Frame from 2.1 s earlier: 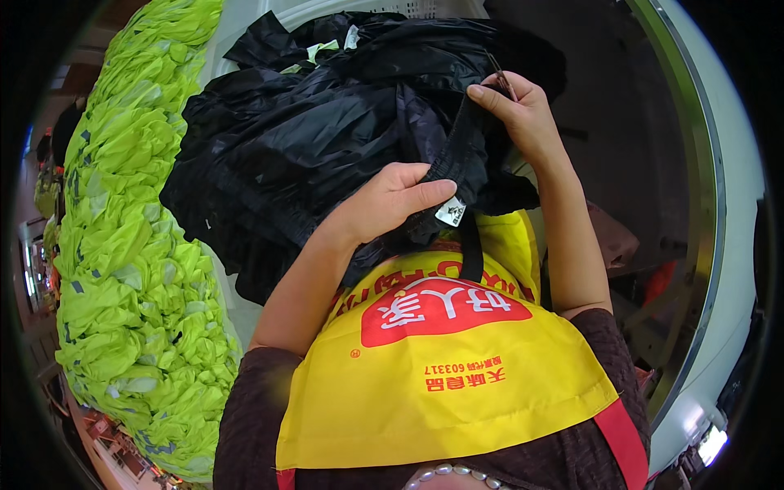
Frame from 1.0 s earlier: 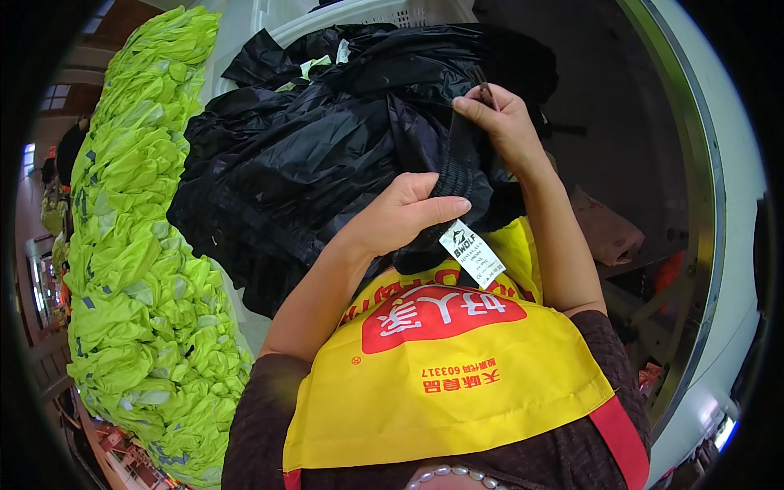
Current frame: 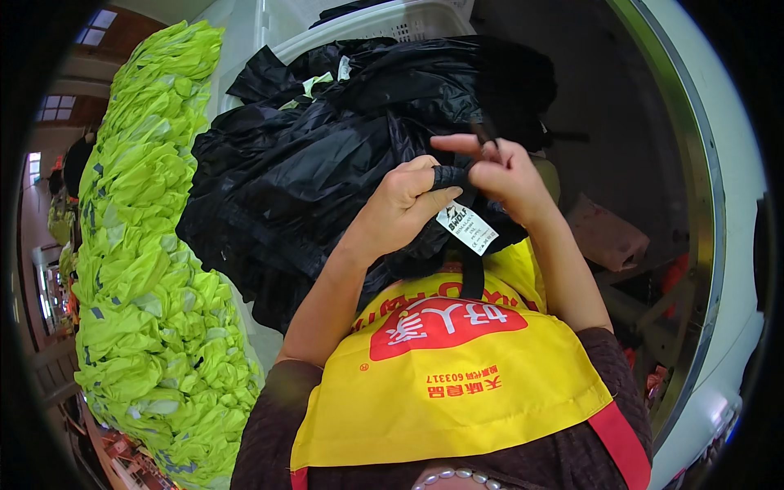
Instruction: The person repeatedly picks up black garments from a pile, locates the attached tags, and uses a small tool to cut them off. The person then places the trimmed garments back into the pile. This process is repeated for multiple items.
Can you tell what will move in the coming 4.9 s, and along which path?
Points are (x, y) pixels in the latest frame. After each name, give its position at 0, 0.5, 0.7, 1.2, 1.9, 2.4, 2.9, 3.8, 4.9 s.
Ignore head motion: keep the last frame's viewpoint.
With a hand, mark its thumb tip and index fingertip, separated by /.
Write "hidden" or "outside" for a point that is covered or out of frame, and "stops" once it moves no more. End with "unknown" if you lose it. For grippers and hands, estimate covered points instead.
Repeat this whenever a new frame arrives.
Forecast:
small thread snips: (485, 135) (488, 156) (488, 160) (483, 172) (464, 184) (467, 193) (451, 198) (485, 168) (485, 173)
left hand: (451, 195)/(458, 187) (452, 188)/(457, 175) (453, 191)/(458, 180) (443, 196)/(445, 196) (451, 207)/(458, 201) (450, 217)/(454, 212) (445, 224)/(446, 222) (446, 219)/(451, 213) (439, 226)/(447, 218)
right hand: (461, 170)/(445, 151) (451, 160)/(439, 152) (452, 163)/(441, 157) (494, 177)/(483, 185) (472, 189)/(475, 201) (478, 195)/(482, 206) (463, 202)/(474, 210) (460, 185)/(459, 184) (458, 186)/(454, 182)

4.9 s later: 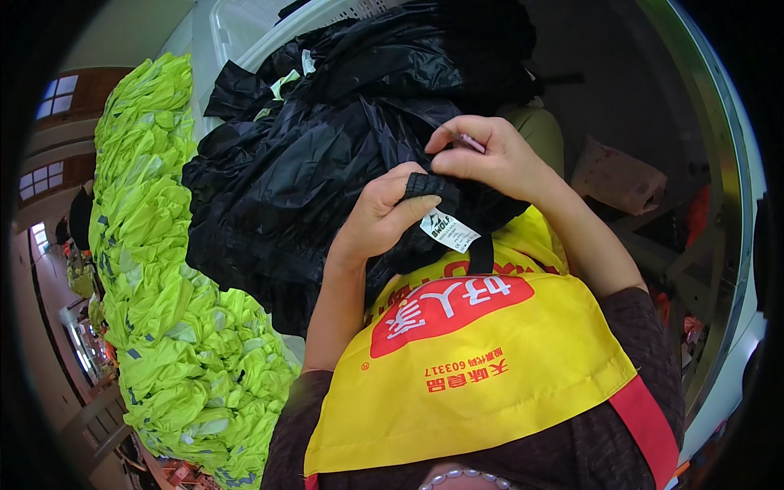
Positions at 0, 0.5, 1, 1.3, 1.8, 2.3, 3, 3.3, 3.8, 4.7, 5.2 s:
small thread snips: (466, 141) (466, 143) (462, 154) (453, 169) (441, 174) (442, 168) (457, 163) (451, 167) (444, 170) (469, 147) (478, 95)
left hand: (430, 207)/(437, 197) (437, 194)/(438, 191) (430, 194)/(432, 193) (436, 199)/(438, 194) (439, 203)/(444, 193) (442, 198)/(446, 191) (431, 188)/(437, 185) (432, 187)/(438, 184) (436, 189)/(444, 180) (439, 192)/(443, 186) (436, 199)/(436, 199)
right hand: (437, 163)/(434, 157) (434, 163)/(444, 157) (472, 165)/(474, 165) (462, 181)/(468, 170) (451, 181)/(456, 176) (428, 182)/(431, 163) (466, 175)/(475, 158) (459, 179)/(470, 162) (451, 180)/(466, 170) (439, 153)/(446, 153) (472, 117)/(464, 126)

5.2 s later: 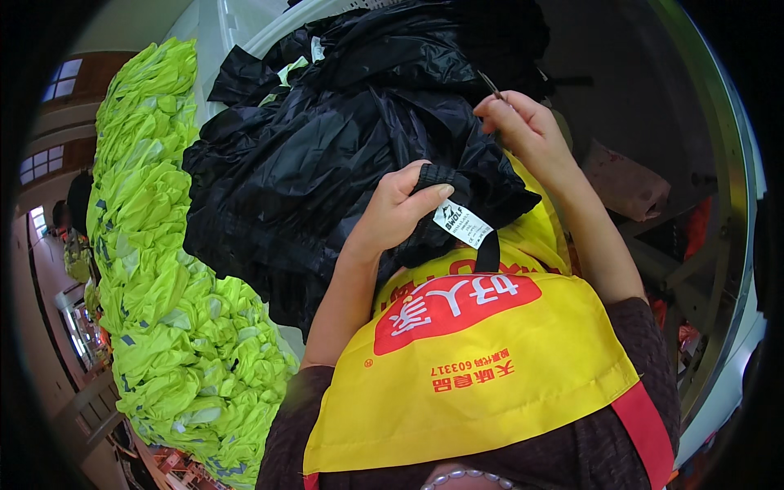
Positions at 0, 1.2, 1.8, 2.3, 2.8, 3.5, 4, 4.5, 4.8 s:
small thread snips: (494, 91) (454, 179) (468, 158) (469, 158) (483, 142) (464, 156) (455, 166) (463, 188) (462, 189)
left hand: (445, 194)/(445, 193) (446, 207)/(451, 196) (448, 209)/(454, 199) (446, 204)/(450, 192) (443, 202)/(446, 196) (449, 208)/(453, 200) (450, 210)/(455, 197) (451, 214)/(453, 210) (450, 215)/(453, 210)
right hand: (487, 112)/(478, 121) (466, 184)/(479, 188) (454, 177)/(452, 164) (444, 174)/(449, 172) (492, 152)/(484, 159) (467, 175)/(484, 174) (471, 173)/(465, 168) (478, 189)/(469, 186) (477, 193)/(467, 189)

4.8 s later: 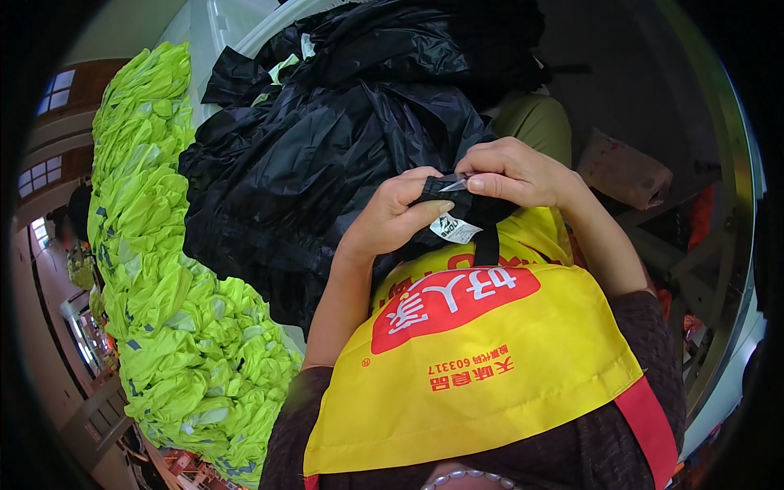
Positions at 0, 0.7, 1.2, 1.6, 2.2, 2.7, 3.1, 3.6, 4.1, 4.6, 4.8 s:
small thread snips: (457, 183) (450, 178) (463, 158) (471, 124) (457, 168) (463, 131) (471, 125) (481, 117) (468, 106) (491, 211) (448, 240)
black pants with white tag: (392, 145) (391, 147) (389, 148) (390, 148) (393, 146) (392, 146) (407, 141) (405, 166) (388, 174) (324, 185) (319, 192)
left hand: (446, 210)/(449, 204) (448, 210)/(450, 206) (449, 207)/(456, 195) (448, 200)/(452, 198) (450, 199)/(454, 188) (443, 196)/(448, 188) (418, 163)/(432, 163) (386, 138)/(403, 142) (355, 162)/(357, 134) (255, 188)/(242, 164) (244, 188)/(235, 163)
right hand: (472, 186)/(463, 182) (469, 176)/(466, 181) (447, 177)/(439, 170) (453, 143)/(453, 149) (446, 191)/(445, 169) (463, 151)/(464, 151) (459, 129)/(460, 141) (464, 144)/(466, 149) (457, 117)/(459, 101) (473, 214)/(468, 199) (439, 246)/(431, 227)

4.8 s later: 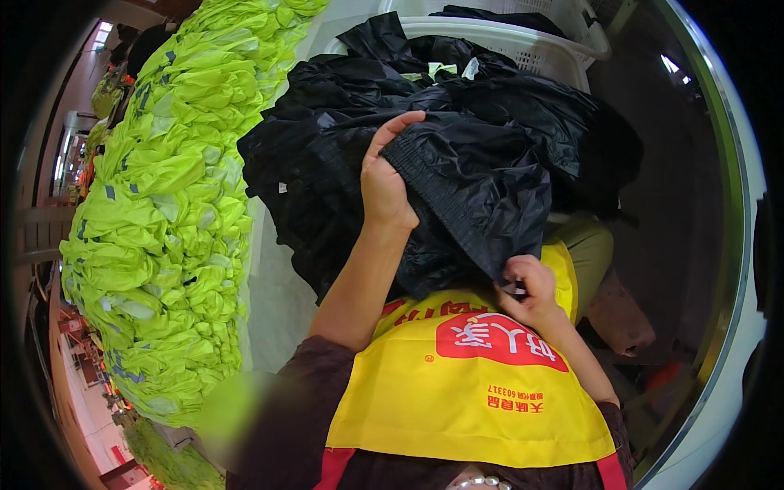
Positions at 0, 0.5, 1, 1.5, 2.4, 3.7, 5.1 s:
small thread snips: (513, 289) (477, 294) (617, 185) (632, 204) (565, 273) (508, 246) (517, 174)
black pants with white tag: (459, 190) (440, 189) (445, 188) (346, 170) stops
black pants with white tag: (557, 122) (557, 122) (560, 128) (596, 137) (503, 237) (437, 205) (512, 159)
left hand: (406, 138)/(417, 114) (310, 149)/(345, 122) (414, 243)/(411, 242) (479, 246)/(491, 216) (367, 186)/(414, 184) (443, 244)/(457, 243) (507, 237)/(507, 221)
right hand: (501, 290)/(510, 272) (471, 293)/(476, 266) (609, 180)/(616, 187) (609, 194)/(617, 199) (567, 264)/(567, 255) (499, 257)/(509, 223) (508, 186)/(495, 193)

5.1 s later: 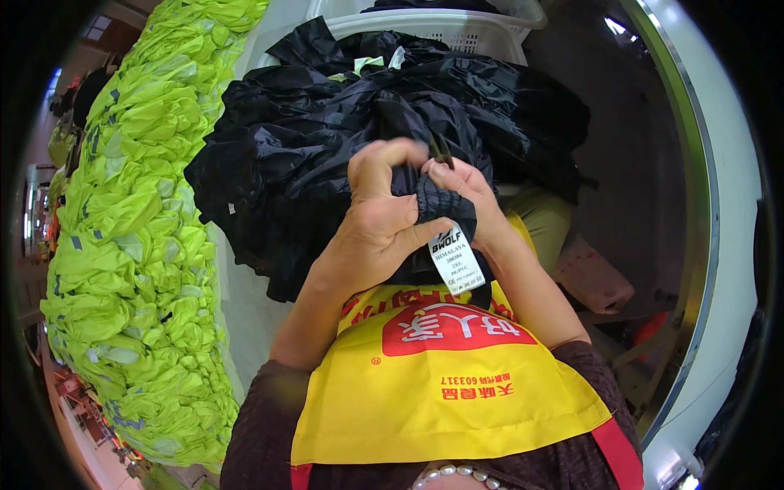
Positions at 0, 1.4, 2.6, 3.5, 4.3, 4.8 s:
small thread snips: (441, 154) (502, 180) (462, 205) (507, 155) (470, 221) (455, 213)
black pants with white tag: (410, 141) (427, 152) (423, 154) (426, 160) stops
left hand: (436, 220)/(433, 204) (454, 215)/(451, 203) (453, 230)/(453, 219) (446, 240)/(452, 231) (440, 246)/(448, 236) (445, 251)/(451, 242)
right hand: (433, 168)/(422, 178) (460, 175)/(456, 169) (477, 213)/(463, 209) (484, 164)/(479, 168) (483, 218)/(475, 244) (471, 214)/(467, 238)

